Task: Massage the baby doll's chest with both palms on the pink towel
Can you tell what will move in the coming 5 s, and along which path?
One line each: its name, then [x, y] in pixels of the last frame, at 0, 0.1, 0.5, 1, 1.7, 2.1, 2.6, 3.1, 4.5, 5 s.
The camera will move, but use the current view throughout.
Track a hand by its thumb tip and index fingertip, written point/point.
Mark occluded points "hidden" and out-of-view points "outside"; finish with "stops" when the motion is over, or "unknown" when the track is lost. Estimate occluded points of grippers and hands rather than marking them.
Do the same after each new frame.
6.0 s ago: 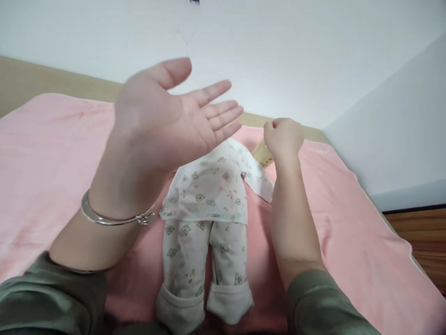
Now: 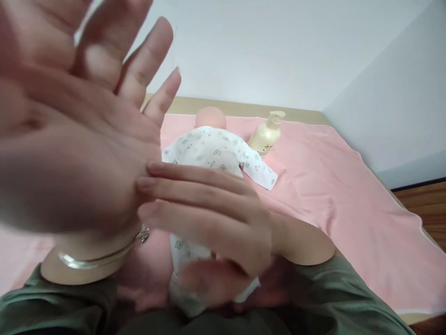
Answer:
baby doll in white patterned pajamas: [210, 158] [210, 158] [209, 196] stops
right hand: [145, 281]/[136, 221] [187, 197]/[160, 180] [211, 143]/[200, 135] [207, 144]/[205, 129] [217, 139]/[220, 137] [214, 143]/[213, 133] [214, 144]/[214, 123] [213, 145]/[211, 127] [204, 161]/[199, 142] [202, 165]/[201, 144]

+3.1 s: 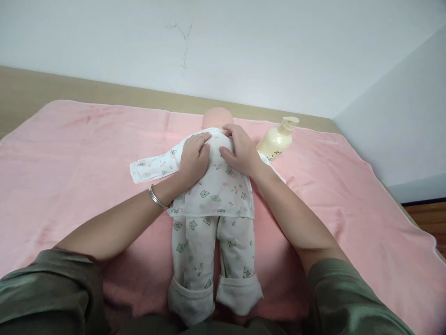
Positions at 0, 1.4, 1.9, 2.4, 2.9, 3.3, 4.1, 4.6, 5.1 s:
left hand: [206, 145]/[212, 136] [205, 145]/[213, 137] [204, 145]/[213, 137] [208, 143]/[215, 141] [219, 158]/[220, 140] [209, 144]/[213, 136] [220, 158]/[218, 141] [215, 152]/[215, 138] [209, 150]/[213, 136]
right hand: [221, 148]/[220, 129] [211, 163]/[206, 144] [208, 167]/[209, 146] [210, 163]/[206, 141] [222, 145]/[223, 130] [217, 157]/[214, 139] [224, 146]/[227, 131] [223, 155]/[223, 136] [213, 164]/[214, 142]

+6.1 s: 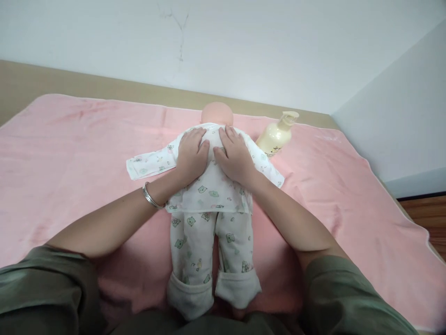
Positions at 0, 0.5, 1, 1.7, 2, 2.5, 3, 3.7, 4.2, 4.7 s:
left hand: [205, 139]/[210, 132] [209, 149]/[212, 133] [211, 149]/[215, 134] [214, 150]/[218, 135] [207, 137]/[211, 128] [210, 139]/[213, 129] [212, 140]/[216, 129] [209, 145]/[215, 132] [211, 146]/[215, 133] [215, 153]/[216, 136]
right hand: [217, 147]/[219, 128] [215, 149]/[216, 130] [220, 146]/[217, 128] [219, 143]/[219, 128] [211, 157]/[207, 139] [215, 154]/[213, 135] [217, 146]/[213, 129] [217, 150]/[214, 133] [218, 148]/[215, 131] [222, 140]/[220, 126]

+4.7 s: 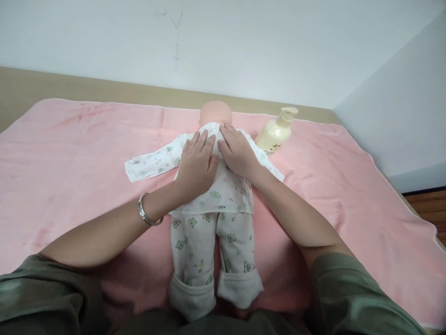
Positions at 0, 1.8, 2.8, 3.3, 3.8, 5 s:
right hand: [220, 139]/[218, 126] [214, 151]/[211, 136] [218, 144]/[223, 125] [219, 146]/[223, 131] [216, 155]/[220, 140] [215, 153]/[217, 137]

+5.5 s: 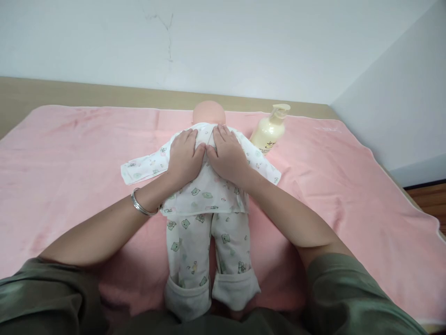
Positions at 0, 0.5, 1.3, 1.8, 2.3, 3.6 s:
left hand: [200, 141]/[199, 133] [205, 153]/[202, 137] [200, 147]/[197, 133] [199, 146]/[201, 134] [199, 145]/[199, 132] [195, 140]/[199, 134]
right hand: [209, 144]/[214, 126] [210, 144]/[210, 131] [206, 150]/[211, 136] [204, 146]/[210, 131] [203, 145]/[211, 130] [205, 150]/[207, 134]

